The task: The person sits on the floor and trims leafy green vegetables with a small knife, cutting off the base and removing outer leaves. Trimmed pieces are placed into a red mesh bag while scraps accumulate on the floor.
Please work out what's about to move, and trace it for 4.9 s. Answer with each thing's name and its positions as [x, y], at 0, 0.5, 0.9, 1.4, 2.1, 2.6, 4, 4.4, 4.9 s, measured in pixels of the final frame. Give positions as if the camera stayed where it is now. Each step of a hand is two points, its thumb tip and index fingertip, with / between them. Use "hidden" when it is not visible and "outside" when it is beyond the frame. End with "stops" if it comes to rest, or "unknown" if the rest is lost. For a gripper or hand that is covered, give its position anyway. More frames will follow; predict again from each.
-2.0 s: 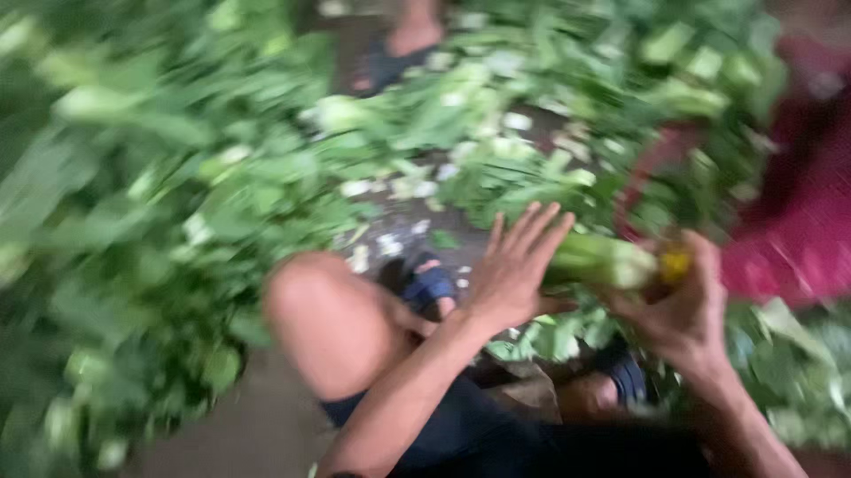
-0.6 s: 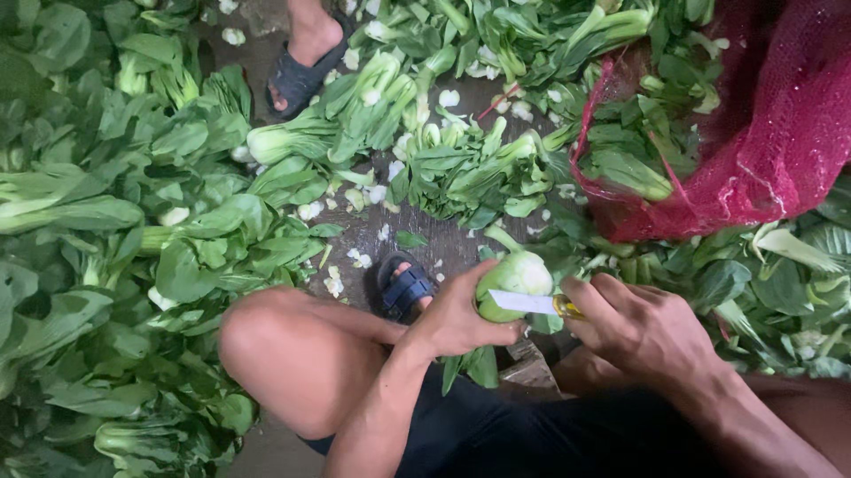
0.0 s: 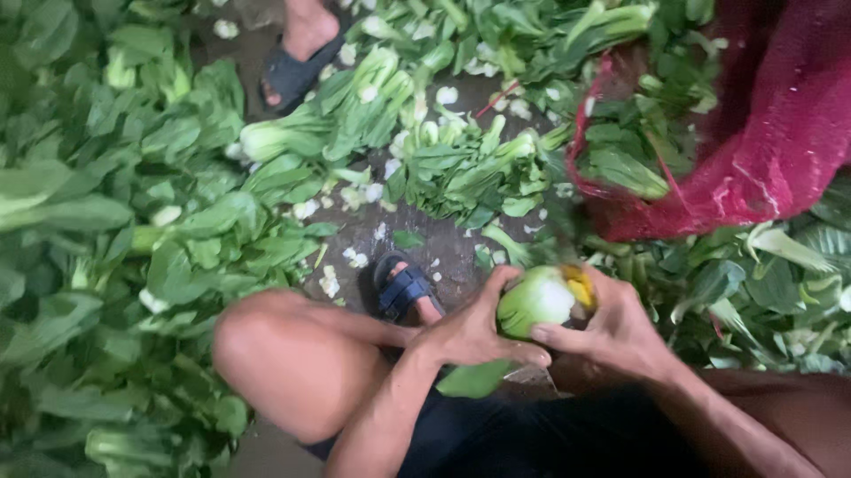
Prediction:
small knife with yellow handle: [574, 276] [604, 224] [526, 160] [558, 189] [618, 243] [596, 266] [549, 129] [549, 145] [637, 196]
large bok choy head: [535, 304] [541, 313] [457, 243] outside hidden hidden hidden hidden hidden
slender bok choy head: [495, 165] [495, 165] [492, 150] [490, 175] [484, 226] [520, 270] [425, 261] [463, 240] [484, 284]
leafy bok choy head: hidden hidden hidden hidden hidden [490, 165] [506, 160] [521, 179] [516, 257]
left hand: [531, 344]/[522, 281] [562, 344]/[558, 297] [485, 256]/[431, 223] outside [510, 226]/[532, 203] [521, 280]/[496, 235] [476, 262]/[459, 255] [499, 240]/[465, 200] [510, 251]/[509, 244]
right hand: [549, 331]/[551, 277] [569, 258]/[566, 230] [518, 172]/[528, 158] unknown

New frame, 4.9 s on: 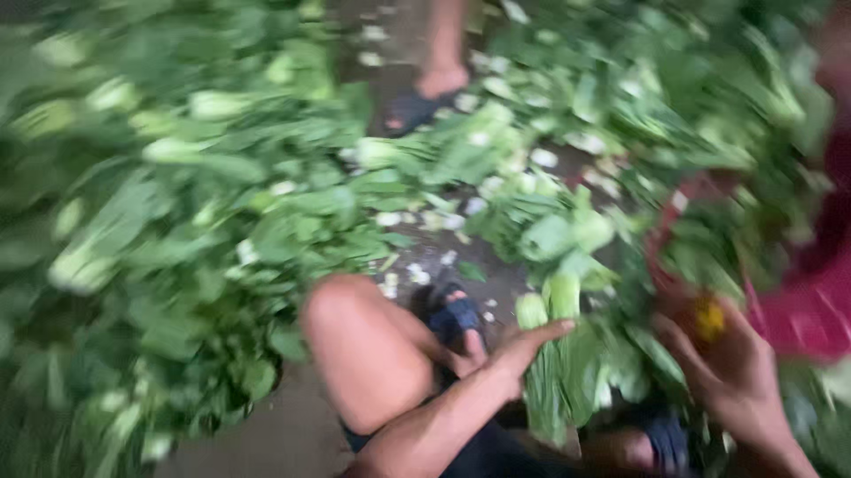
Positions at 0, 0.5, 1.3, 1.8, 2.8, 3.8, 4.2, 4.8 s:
small knife with yellow handle: [706, 312] [665, 286] [600, 231] [584, 284] [679, 378] [628, 349] [616, 297] [616, 311]
plump bok choy head: [569, 235] [569, 235] [568, 253] [536, 272] [569, 296] [572, 329] [501, 300] [219, 255]
left hand: [567, 325]/[565, 318] outside [528, 334]/[542, 292] [537, 330]/[547, 295] [571, 326]/[556, 268] [560, 369]/[559, 312] [506, 326]/[509, 291] [587, 353]/[574, 285]
right hand: [664, 330]/[671, 304] [634, 287]/[631, 272] [592, 253]/[603, 220] [549, 290]/[580, 259] [646, 409]/[677, 381] [625, 359]/[634, 332] [602, 298]/[611, 295] [598, 323]/[608, 313]

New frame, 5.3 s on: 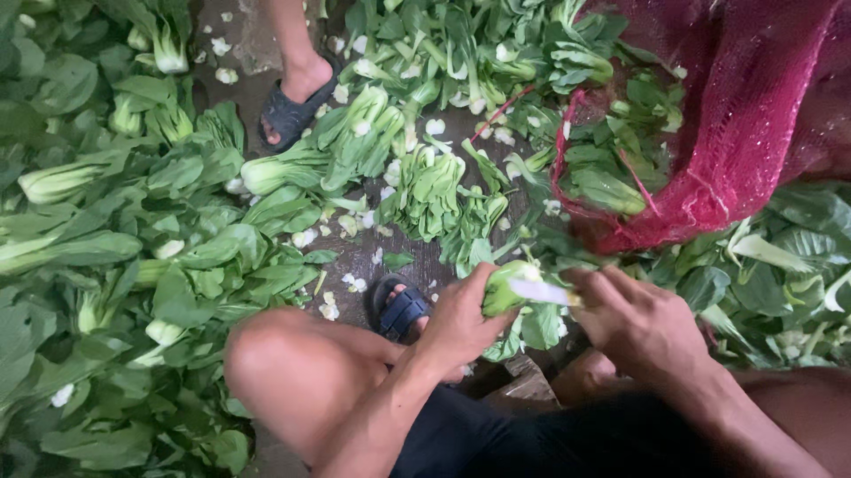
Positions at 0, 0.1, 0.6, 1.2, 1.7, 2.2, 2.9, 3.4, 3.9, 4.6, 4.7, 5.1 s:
small knife with yellow handle: [545, 292] [529, 299] [566, 271] [531, 209] [527, 205] [576, 275] [596, 269] [594, 283] [597, 272] [535, 301] [557, 256] [605, 247]
small bok choy head: [509, 288] [513, 290] [510, 289] [494, 281] [471, 266] [489, 286] [477, 308] [499, 281] [510, 298] [485, 298] [480, 301] [460, 284]
small leafy bok choy: hidden hidden [480, 220] [480, 220] [489, 218] [517, 271] [515, 303] [538, 288] [550, 283] [524, 281] [520, 293] [482, 277]
left hand: [519, 307]/[505, 276] [518, 313]/[504, 282] [521, 316]/[507, 270] [509, 300]/[487, 262] [489, 275]/[462, 223] [524, 311]/[479, 251] [520, 336]/[491, 278] [525, 313]/[520, 264] [551, 339]/[534, 284] [518, 318]/[512, 281] [516, 321]/[511, 286] [489, 283]/[481, 276]
right hand: [590, 311]/[569, 290] [569, 323]/[568, 288] [530, 310]/[541, 271] [501, 225]/[522, 213] [485, 233]/[501, 194] [561, 287]/[566, 269] [581, 276]/[603, 276] [560, 310]/[570, 263] [566, 299]/[581, 275] [568, 313]/[565, 285] [579, 285]/[579, 263] [589, 257]/[595, 235]

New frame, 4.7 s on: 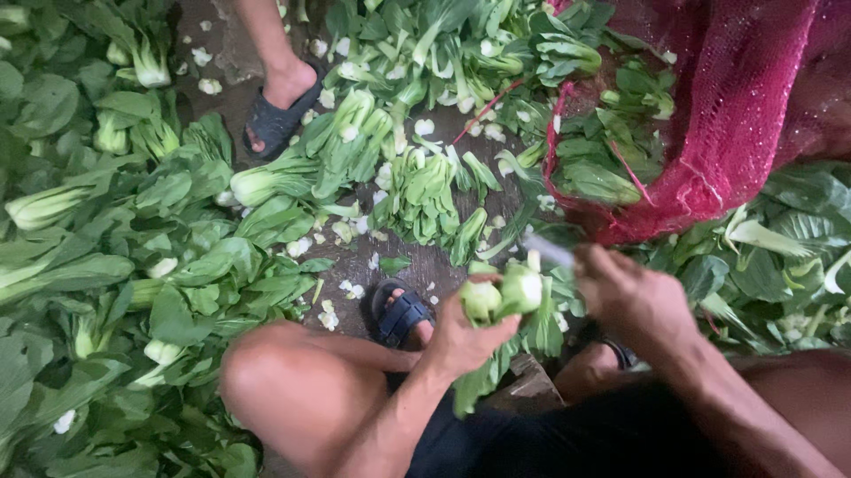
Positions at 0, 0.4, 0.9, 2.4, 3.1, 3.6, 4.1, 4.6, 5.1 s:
small knife with yellow handle: [555, 252] [603, 239] [628, 226] [583, 258] [605, 294] [612, 282] [582, 250] [601, 255] [552, 295]
small bok choy head: [480, 301] [459, 284] hidden hidden hidden hidden hidden hidden hidden
small leafy bok choy: [520, 291] [481, 275] hidden hidden hidden hidden hidden hidden hidden
thin baby bok choy: hidden hidden hidden [535, 330] [544, 318] [523, 310] [479, 279] [488, 237] [519, 308]
baby bok choy: hidden hidden hidden [472, 237] [472, 237] [472, 237] [472, 237] [499, 222] [559, 279]
left hand: [517, 320]/[510, 285] [488, 282]/[480, 274] [325, 133]/[326, 132] [534, 338]/[540, 326] [550, 305]/[555, 286] [549, 322]/[540, 292] [496, 286]/[482, 273] [496, 240]/[492, 220] [529, 307]/[533, 281]
right hand: [579, 280]/[578, 258] [587, 250]/[593, 227] [602, 227]/[621, 201] [599, 294]/[597, 266] [576, 319]/[578, 280] [585, 306]/[596, 295] [558, 276]/[566, 243] [588, 263]/[592, 249] [587, 322]/[588, 294]

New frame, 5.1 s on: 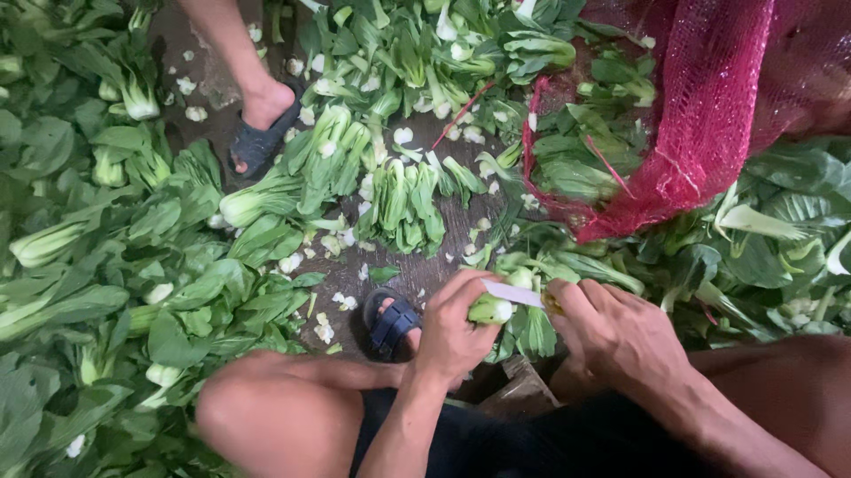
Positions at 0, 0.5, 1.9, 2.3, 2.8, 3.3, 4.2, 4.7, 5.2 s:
small knife with yellow handle: [523, 296] [578, 275] [603, 249] [598, 228] [588, 247] [550, 269] [599, 296] [613, 243] [583, 267]
thin baby bok choy: [489, 311] [472, 313] [476, 278] hidden hidden hidden hidden hidden hidden
baby bok choy: [520, 280] [504, 290] [487, 265] hidden hidden hidden hidden hidden hidden
bunch of baby bok choy: hidden hidden hidden hidden [405, 184] [481, 264] [531, 317] [472, 218] [463, 224]
left hand: [500, 309]/[500, 282] [505, 309]/[496, 286] [469, 252]/[472, 248] [30, 99]/[43, 84] [415, 190]/[394, 176] [492, 282]/[474, 235] [530, 315]/[529, 289] [498, 231]/[485, 226] [472, 233]/[458, 222]
right hand: [559, 321]/[558, 292] [567, 295]/[569, 272] [572, 256]/[581, 232] [568, 228]/[576, 205] [557, 264]/[567, 242] [559, 289]/[541, 258] [557, 315]/[563, 291] [578, 268]/[590, 244] [563, 276]/[567, 252]

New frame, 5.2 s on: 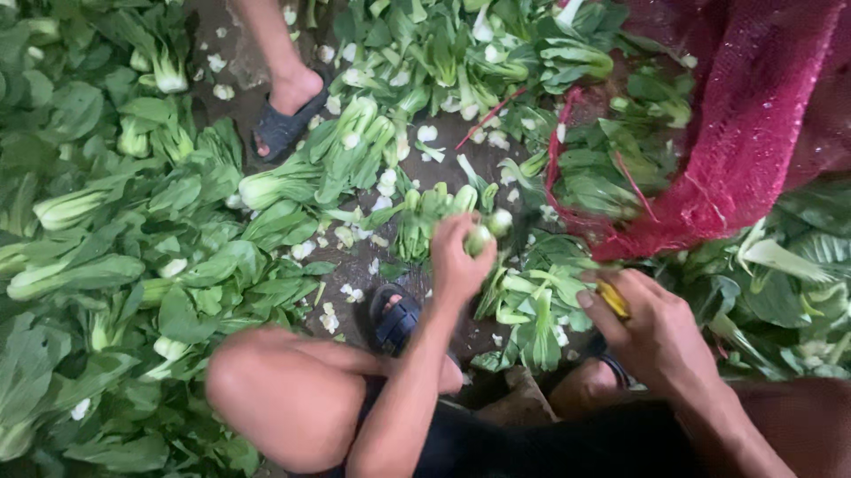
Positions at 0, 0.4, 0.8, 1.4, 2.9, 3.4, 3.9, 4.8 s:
small knife with yellow handle: [608, 293] [550, 307] [593, 270] [629, 271] [585, 296] [570, 284] stops
bunch of baby bok choy: [484, 232] [513, 327] [503, 319] [423, 229] [474, 319] [481, 284] hidden hidden
little bok choy stalk: hidden hidden hidden hidden [459, 215] [459, 215] [459, 215] [449, 232]
left hand: [492, 243]/[479, 230] [515, 326]/[511, 309] [521, 324]/[499, 314] [448, 231]/[441, 233] [503, 320]/[490, 300] [501, 292]/[486, 270] [19, 71]/[40, 77] [446, 251]/[450, 227]
right hand: [586, 300]/[592, 276] [575, 336]/[582, 300] [611, 305]/[618, 286] [594, 291]/[588, 278] [581, 312]/[589, 299] [548, 297]/[561, 273] [586, 254]/[600, 229] [554, 290]/[560, 265]

